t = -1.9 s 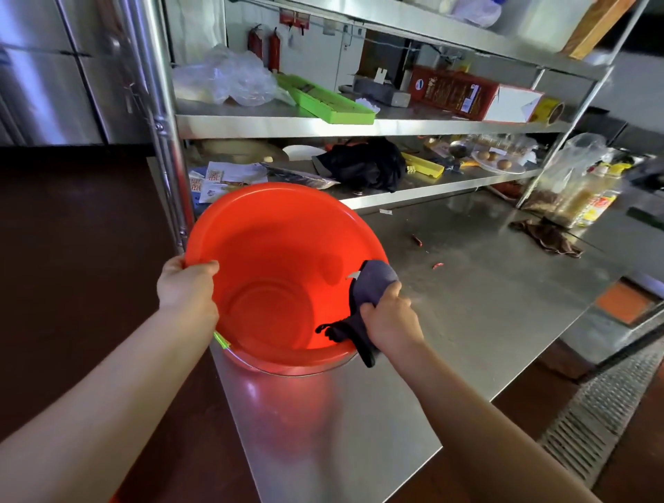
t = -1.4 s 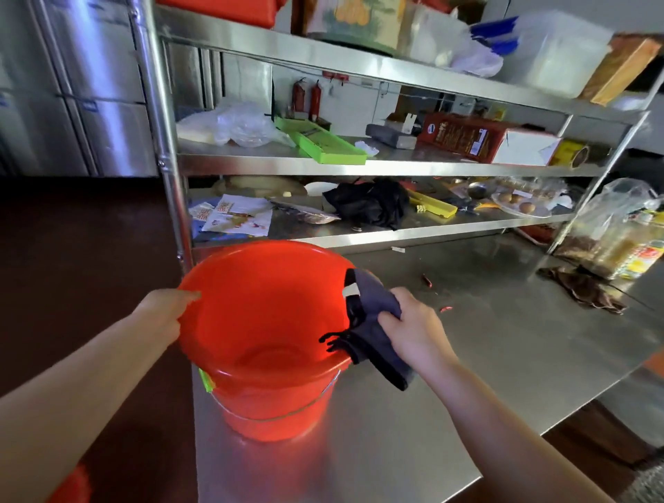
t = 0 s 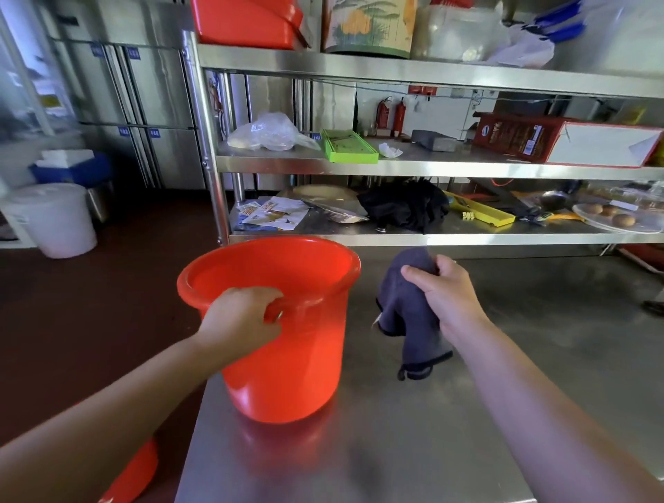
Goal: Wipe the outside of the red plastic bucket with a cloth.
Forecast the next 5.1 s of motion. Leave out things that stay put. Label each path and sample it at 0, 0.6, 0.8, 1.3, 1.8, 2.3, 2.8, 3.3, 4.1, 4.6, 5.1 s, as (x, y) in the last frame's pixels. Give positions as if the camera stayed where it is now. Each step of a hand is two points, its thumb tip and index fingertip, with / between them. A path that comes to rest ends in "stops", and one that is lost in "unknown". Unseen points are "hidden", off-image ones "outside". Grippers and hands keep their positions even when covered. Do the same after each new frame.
red plastic bucket with wire handle: (282, 330) (257, 375) (243, 384) (235, 391) (232, 373) (230, 384) (225, 372) (225, 376) (234, 378) (226, 377) (234, 376)
dark gray cloth: (413, 311) (301, 276) (260, 295) (263, 323) (239, 406) (251, 326) (238, 419) (238, 314) (247, 332) (235, 376) (239, 388)
left hand: (277, 320)/(279, 310) (239, 288)/(247, 284) (226, 284)/(243, 275) (231, 280)/(249, 273) (233, 275)/(251, 268) (225, 273)/(236, 272) (205, 277)/(222, 273) (200, 274)/(205, 282) (212, 267)/(222, 273) (186, 281)/(196, 285) (240, 260)/(242, 268)
right hand: (402, 265)/(413, 267) (283, 253)/(298, 244) (215, 335)/(238, 329) (235, 325)/(235, 306) (200, 433)/(211, 395) (200, 334)/(208, 307) (193, 477)/(195, 416) (196, 319)/(198, 291) (207, 341)/(212, 310) (196, 390)/(201, 353) (202, 396)/(207, 357)

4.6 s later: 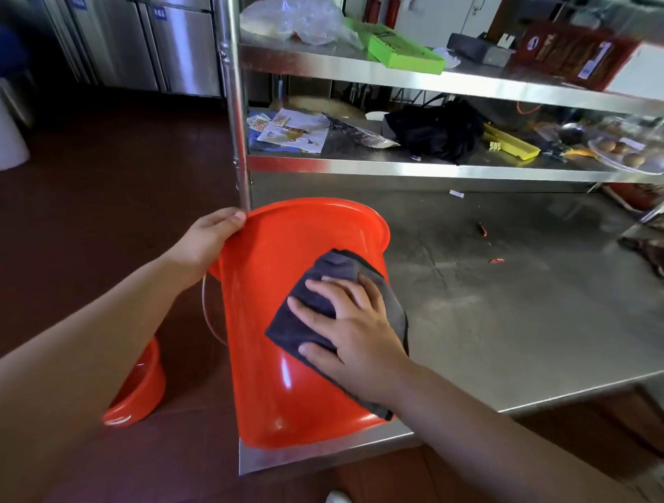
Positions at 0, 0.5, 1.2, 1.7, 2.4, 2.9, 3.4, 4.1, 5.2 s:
red plastic bucket with wire handle: (303, 319) (312, 318) (323, 287) (327, 307) (316, 318) (318, 325) (306, 325) (301, 332) (324, 317)
dark gray cloth: (340, 324) (348, 335) (382, 322) (343, 254) (379, 346) (334, 267) (359, 354) (308, 265) (323, 248)
left hand: (244, 214)/(255, 219) (312, 191)/(306, 199) (276, 189)/(283, 191) (276, 197)/(274, 225) (259, 226)/(272, 209) (272, 209)/(282, 216) (249, 223)/(267, 201) (250, 211)/(256, 222) (256, 216)/(265, 229)
right hand: (302, 339)/(293, 299) (311, 346)/(303, 304) (352, 336)/(345, 299) (301, 264)/(293, 228) (356, 368)/(342, 330) (294, 267)/(285, 238) (333, 369)/(317, 335) (274, 270)/(263, 244) (284, 252)/(273, 231)

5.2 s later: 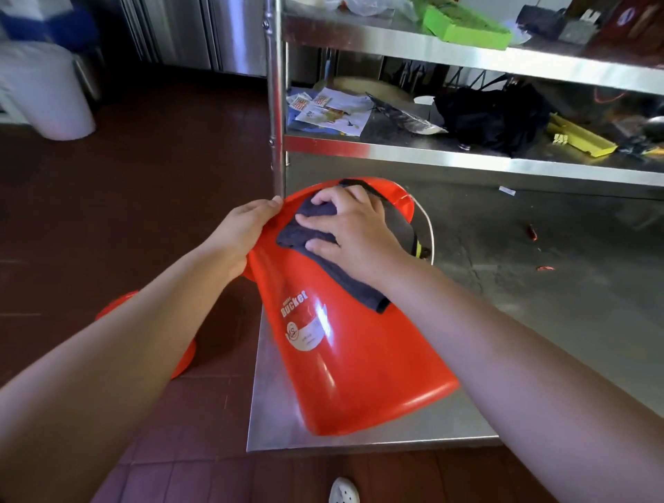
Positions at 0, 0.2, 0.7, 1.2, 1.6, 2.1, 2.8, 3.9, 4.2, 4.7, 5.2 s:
red plastic bucket with wire handle: (342, 311) (359, 316) (356, 315) (347, 323) (328, 323) (324, 332) (301, 324) (318, 339) (327, 339) (330, 330) (333, 326)
dark gray cloth: (349, 239) (384, 294) (395, 317) (386, 310) (371, 375) (348, 262) (346, 370) (346, 328) (350, 328) (361, 321) (366, 258)
left hand: (282, 198)/(290, 212) (304, 201)/(311, 215) (294, 199)/(305, 215) (261, 218)/(275, 239) (312, 186)/(320, 197) (296, 196)/(307, 205) (244, 201)/(253, 219) (365, 218)/(340, 206) (374, 189)/(341, 201) (346, 176)/(325, 135) (339, 180)/(340, 190)
right hand: (306, 238)/(298, 215) (351, 301)/(339, 274) (355, 327)/(345, 299) (353, 311)/(341, 277) (328, 395)/(317, 357) (313, 261)/(304, 233) (309, 396)/(293, 366) (299, 336)/(292, 303) (303, 336)/(296, 304) (318, 321)/(310, 291) (335, 241)/(333, 218)

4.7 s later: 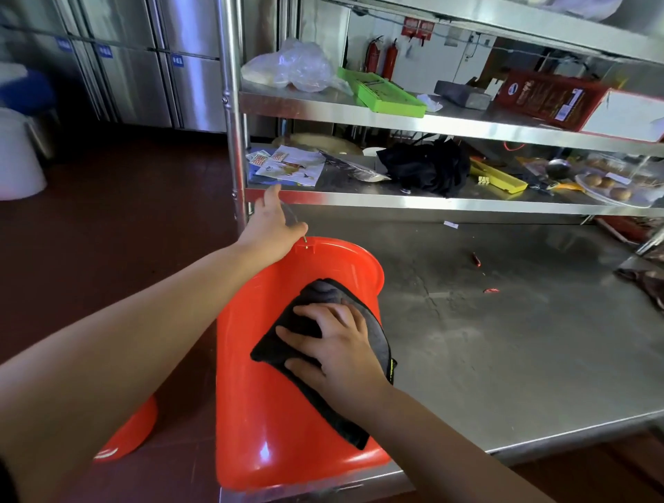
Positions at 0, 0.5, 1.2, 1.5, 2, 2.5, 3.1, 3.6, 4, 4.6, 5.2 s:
red plastic bucket with wire handle: (299, 365) (302, 360) (283, 342) (277, 343) (280, 348) (272, 349) (292, 343) (292, 338) (299, 348) (293, 352) (287, 353)
dark gray cloth: (324, 349) (325, 293) (300, 404) (296, 327) (304, 345) (301, 337) (341, 363) (332, 358) (308, 280) (325, 339) (330, 365)
left hand: (303, 223)/(282, 189) (297, 227)/(299, 235) (267, 234)/(272, 234) (257, 224)/(254, 240) (260, 236)/(261, 245) (243, 229)/(250, 239) (237, 244)/(247, 246) (279, 223)/(280, 230) (258, 230)/(265, 236) (241, 236)/(252, 251) (215, 261)/(232, 257)
right hand: (285, 354)/(276, 327) (296, 280)/(293, 260) (263, 436)/(248, 410) (260, 330)/(251, 309) (267, 357)/(256, 333) (270, 339)/(261, 317) (316, 374)/(301, 346) (305, 365)/(290, 339) (287, 270)/(280, 248) (301, 343)/(290, 308) (311, 376)/(297, 340)

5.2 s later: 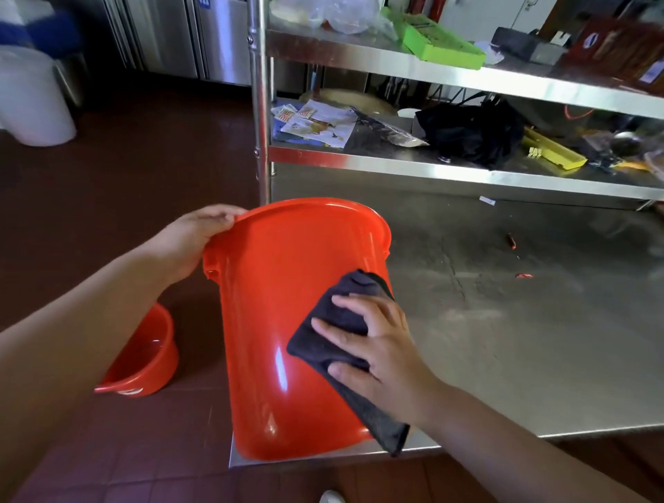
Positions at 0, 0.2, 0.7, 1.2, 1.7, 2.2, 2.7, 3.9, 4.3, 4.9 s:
red plastic bucket with wire handle: (303, 327) (302, 323) (308, 315) (286, 313) (338, 330) (310, 326) (324, 330) (330, 329) (315, 321) (320, 327)
dark gray cloth: (349, 347) (341, 374) (331, 248) (339, 372) (361, 265) (364, 379) (346, 261) (355, 260) (372, 361) (341, 275)
left hand: (231, 223)/(250, 220) (262, 205)/(280, 198) (280, 185)/(279, 205) (233, 201)/(251, 195) (303, 206)/(298, 220) (253, 219)/(280, 201) (300, 197)/(300, 215) (302, 196)/(300, 219) (265, 213)/(270, 220) (306, 196)/(305, 212)
right hand: (328, 357)/(315, 317) (313, 403)/(296, 359) (304, 236)/(298, 210) (322, 394)/(307, 357) (339, 251)/(332, 225) (332, 409)/(312, 373) (322, 255)/(312, 232) (335, 244)/(327, 223) (346, 374)/(330, 344) (312, 268)/(303, 248)

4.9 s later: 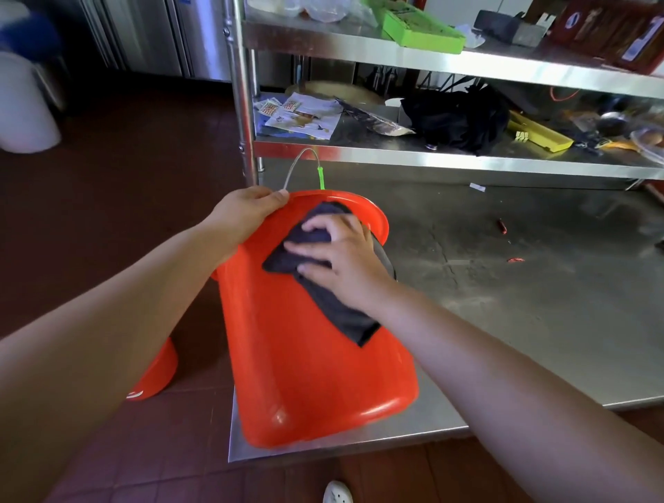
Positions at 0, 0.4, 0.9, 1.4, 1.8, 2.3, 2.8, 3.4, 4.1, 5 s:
red plastic bucket with wire handle: (309, 319) (302, 321) (293, 312) (291, 324) (290, 319) (288, 329) (290, 326) (300, 325) (303, 307) (312, 311)
dark gray cloth: (327, 267) (334, 311) (340, 347) (295, 251) (348, 258) (300, 307) (344, 292) (333, 345) (370, 314) (389, 355)
left hand: (289, 190)/(289, 206) (268, 194)/(269, 211) (252, 199)/(271, 194) (225, 208)/(248, 205) (233, 201)/(247, 200) (232, 212)/(246, 210) (215, 218)/(232, 225) (233, 212)/(235, 215) (262, 194)/(248, 231) (264, 198)/(258, 231)
right hand: (297, 261)/(287, 242) (300, 318)/(286, 296) (314, 356)/(294, 335) (256, 244)/(245, 228) (334, 228)/(332, 215) (248, 324)/(239, 295) (325, 272)/(323, 245) (293, 356)/(282, 323) (345, 308)/(338, 277) (358, 357)/(347, 326)

